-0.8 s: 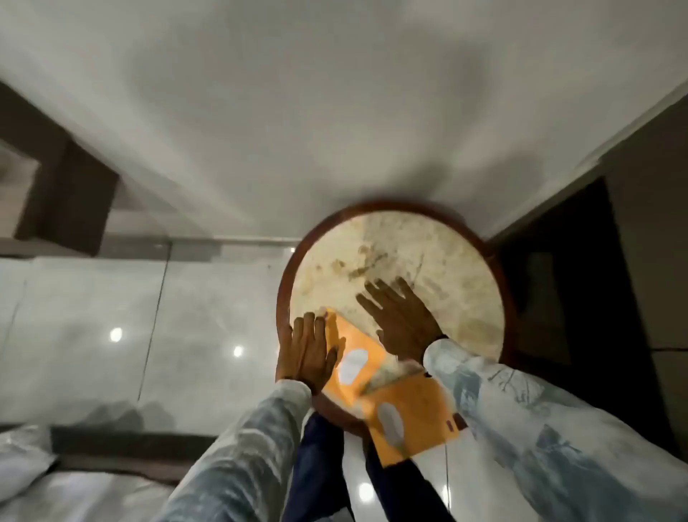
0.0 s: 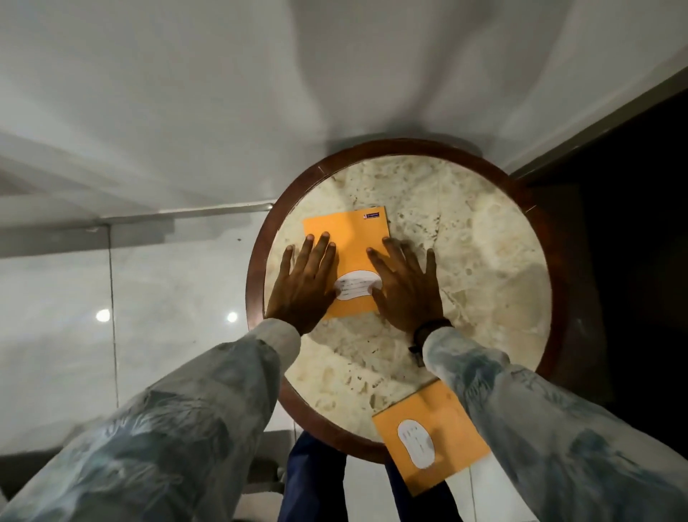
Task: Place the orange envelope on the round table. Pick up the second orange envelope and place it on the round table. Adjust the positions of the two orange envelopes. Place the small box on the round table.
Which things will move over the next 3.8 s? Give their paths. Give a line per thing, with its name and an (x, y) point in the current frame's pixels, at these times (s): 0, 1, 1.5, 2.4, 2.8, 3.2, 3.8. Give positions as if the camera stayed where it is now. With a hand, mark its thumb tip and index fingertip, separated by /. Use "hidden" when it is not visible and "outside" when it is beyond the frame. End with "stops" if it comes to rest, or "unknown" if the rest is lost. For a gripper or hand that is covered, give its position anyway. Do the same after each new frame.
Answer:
orange envelope with white label: (349, 260) (310, 226) (310, 226) (387, 218) hidden hidden hidden
orange envelope with white label: (432, 436) (451, 438) (371, 272) (397, 240) (371, 248) (367, 258) (373, 259)
left hand: (341, 283)/(329, 241) (433, 427)/(412, 408) (347, 271)/(323, 273) (369, 248)/(348, 218) (357, 253)/(331, 240) (359, 256)/(325, 239) (395, 279)/(377, 246)
right hand: (374, 287)/(375, 250) (473, 452)/(486, 466) (398, 269)/(403, 256) (405, 244)/(429, 217) (392, 249)/(412, 230) (383, 252)/(403, 240) (438, 344)/(471, 350)

